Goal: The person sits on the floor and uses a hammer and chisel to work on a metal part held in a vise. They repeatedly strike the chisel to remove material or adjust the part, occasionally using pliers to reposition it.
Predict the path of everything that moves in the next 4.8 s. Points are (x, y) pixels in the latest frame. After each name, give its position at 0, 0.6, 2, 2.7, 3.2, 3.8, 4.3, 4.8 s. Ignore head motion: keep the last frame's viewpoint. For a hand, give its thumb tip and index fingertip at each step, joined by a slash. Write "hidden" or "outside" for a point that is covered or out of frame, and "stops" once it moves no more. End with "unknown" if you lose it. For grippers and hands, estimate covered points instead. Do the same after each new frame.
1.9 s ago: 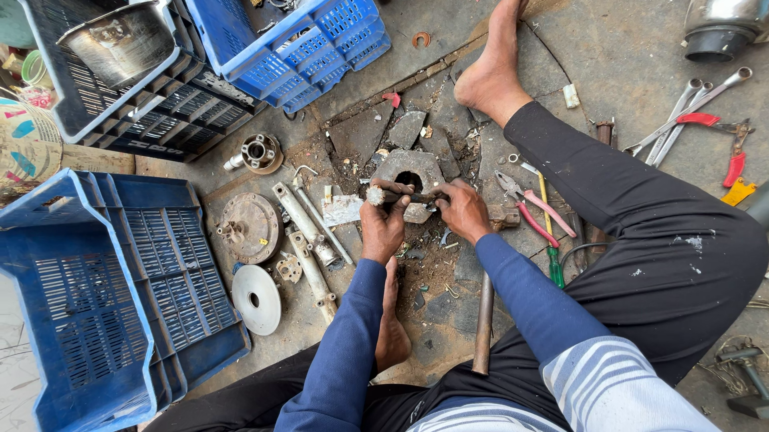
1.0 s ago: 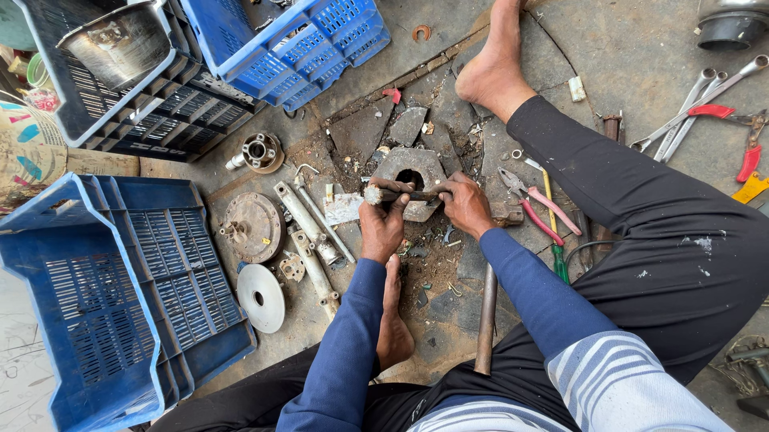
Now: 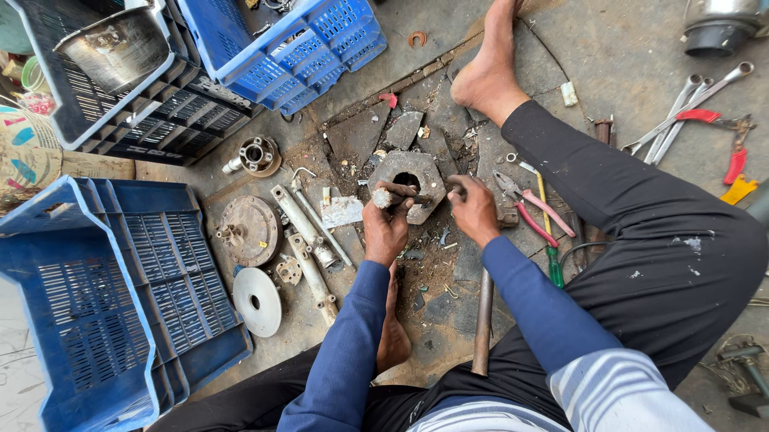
wooden-handled hammer: (485, 290) (484, 269) (524, 288) (494, 277) (479, 285) stops
steel chisel: (400, 199) (410, 216) (399, 223) (385, 208) (349, 195) (296, 242) (335, 229) (346, 251)
small silver metal part: (427, 200) (427, 200) (427, 200) (427, 200) (427, 200) (419, 207) (410, 228) (400, 248)
left hand: (411, 199)/(405, 194) (424, 215)/(421, 211) (411, 218)/(411, 212) (396, 210)/(393, 204) (362, 201)/(353, 193) (308, 262)/(294, 246) (365, 264)/(356, 237) (382, 285)/(379, 259)
right hand: (453, 197)/(448, 181) (472, 259)/(473, 266) (513, 284)/(521, 231) (478, 263)/(489, 239) (471, 281)/(491, 266) (426, 205)/(421, 200) (420, 244)/(416, 226) (409, 270)/(409, 249)

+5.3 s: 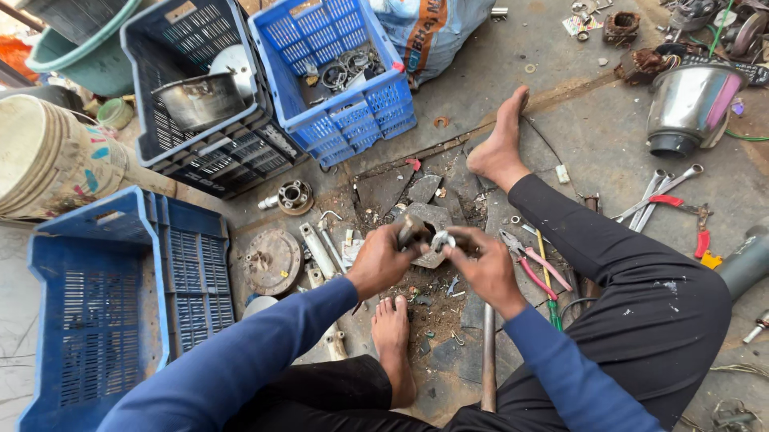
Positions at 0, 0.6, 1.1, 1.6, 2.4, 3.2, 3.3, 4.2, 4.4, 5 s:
steel chisel: (407, 234) (403, 196) (412, 209) (422, 225) (424, 232) stops
left hand: (426, 249)/(423, 241) (422, 196)/(417, 215) (428, 197)/(423, 209) (437, 209)/(426, 227) (442, 217)/(432, 227) (430, 208)/(423, 220) (431, 208)/(425, 221) (431, 208)/(425, 221) (430, 208)/(425, 222) (437, 208)/(434, 222)
right hand: (449, 254)/(450, 236) (438, 258)/(443, 242) (442, 260)/(443, 250) stops

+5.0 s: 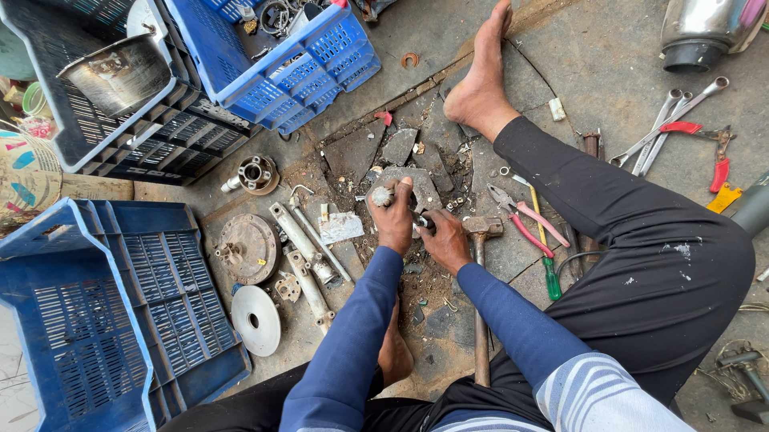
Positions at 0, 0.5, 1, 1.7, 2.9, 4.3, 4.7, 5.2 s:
wooden-handled hammer: (481, 295) (481, 295) (479, 283) (472, 260) (459, 260) (468, 303) (460, 280) (496, 260)
steel chisel: (396, 206) (398, 195) (409, 202) hidden hidden hidden hidden (367, 217)
left hand: (407, 179)/(406, 194) (413, 179)/(405, 179) (429, 176)/(426, 190) (452, 203)/(445, 198) (432, 206)/(431, 198) (442, 212)/(440, 201) (437, 208)/(436, 201) (396, 203)/(385, 210)
right hand: (421, 230)/(425, 218) (441, 231)/(463, 209) (466, 270)/(468, 279) (471, 283)/(486, 248) (464, 283)/(450, 231) (474, 327)/(460, 266) (462, 299)/(448, 244) (479, 260)/(483, 257)

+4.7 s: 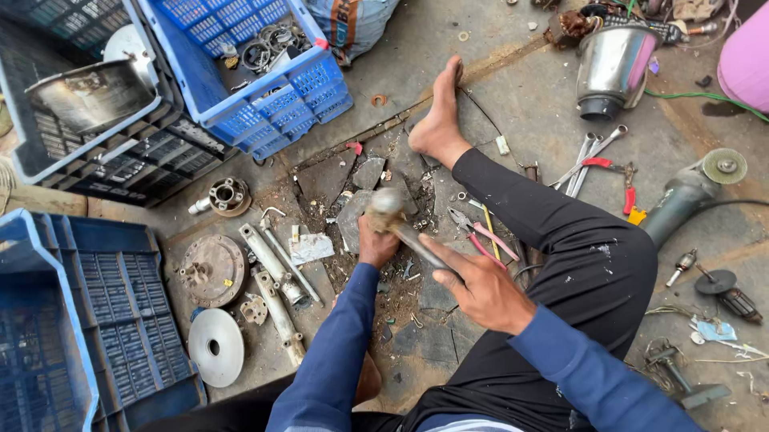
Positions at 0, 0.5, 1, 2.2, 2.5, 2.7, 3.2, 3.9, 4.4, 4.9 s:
wooden-handled hammer: (430, 256) (456, 264) (448, 264) (441, 267) stops
steel chisel: hidden (344, 221) (405, 306) stops
small silver metal part: hidden hidden (387, 236) (387, 223) (412, 213) (420, 212) (435, 208) (434, 201) (431, 200) (383, 237)
small silver metal fragment: hidden hidden hidden (419, 239) (436, 212) (445, 213) (448, 208) hidden hidden hidden
left hand: (404, 221)/(403, 215) (368, 216)/(357, 222) (398, 280)/(389, 280) (387, 224)/(386, 216) (408, 212)/(412, 200) (416, 209)/(420, 198) (438, 213)/(439, 207) (438, 203)/(436, 196) (440, 205)/(431, 193) (385, 240)/(380, 232)
right hand: (432, 276)/(420, 228) (441, 265)/(445, 263) (440, 262)/(456, 254) (424, 247)/(419, 237) (442, 222)/(439, 208) (448, 225)/(454, 212) (443, 220)/(447, 209) (444, 212)/(445, 199) (445, 204)/(437, 198) (436, 210)/(436, 198)

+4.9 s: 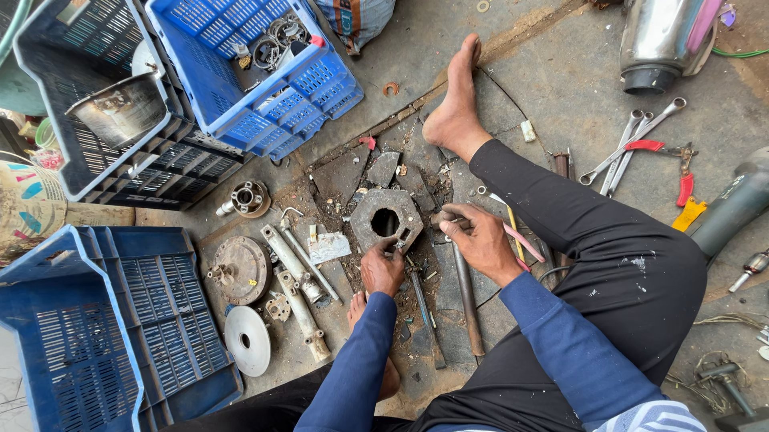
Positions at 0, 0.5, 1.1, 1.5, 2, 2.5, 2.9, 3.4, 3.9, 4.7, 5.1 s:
steel chisel: (425, 312) (425, 312) (425, 312) (425, 312) (425, 312) (425, 312) (425, 312) (413, 309) (375, 247) stops
small silver metal part: (398, 244) (402, 245) (402, 229) (399, 227) (405, 236) stops
left hand: (398, 248)/(393, 239) (400, 250)/(402, 246) (400, 233)/(400, 227) (399, 233)/(397, 223) (401, 261)/(401, 253) (457, 294)/(442, 274) (432, 306)/(405, 302) (409, 297)/(407, 298) (381, 245)/(370, 244) (386, 240)/(373, 242) (392, 243)/(380, 242)
right hand: (444, 225)/(445, 209) (440, 226)/(442, 212) (442, 222)/(444, 208) (440, 220)/(443, 208) (443, 217)/(445, 206) (448, 264)/(466, 258) (454, 257)/(476, 237) (458, 260)/(472, 250) stops

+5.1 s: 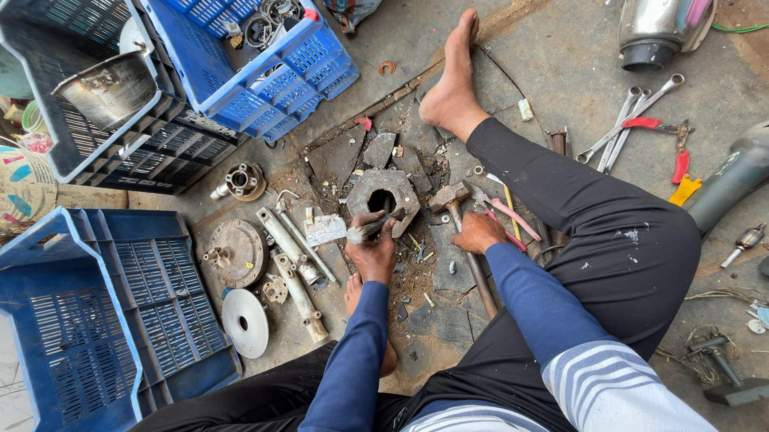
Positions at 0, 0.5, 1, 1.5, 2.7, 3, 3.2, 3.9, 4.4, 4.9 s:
wooden-handled hammer: (466, 241) (463, 224) (474, 239) (450, 252) (448, 262) (485, 254) (483, 263) (468, 255) (455, 250) (456, 253)
steel chisel: (376, 224) (383, 228) (385, 226) (399, 239) (383, 225) (372, 220) (379, 224) (383, 223) (396, 222) (415, 222)
left hand: (392, 219)/(380, 218) (398, 223)/(386, 221) (401, 220)/(391, 217) (414, 227)/(400, 222) (400, 222)/(388, 213) (389, 215)/(382, 212) (395, 219)/(389, 216) (402, 217)/(396, 212) (401, 220)/(397, 217) (419, 222)/(418, 206)
right hand: (454, 241)/(468, 231) (448, 213)/(459, 202) (469, 251)/(471, 194) (451, 267)/(429, 230) (453, 276)/(437, 240) (480, 263)/(475, 225) (474, 260)/(474, 229) (464, 267)/(462, 223) (452, 259)/(444, 215) (455, 269)/(445, 224)

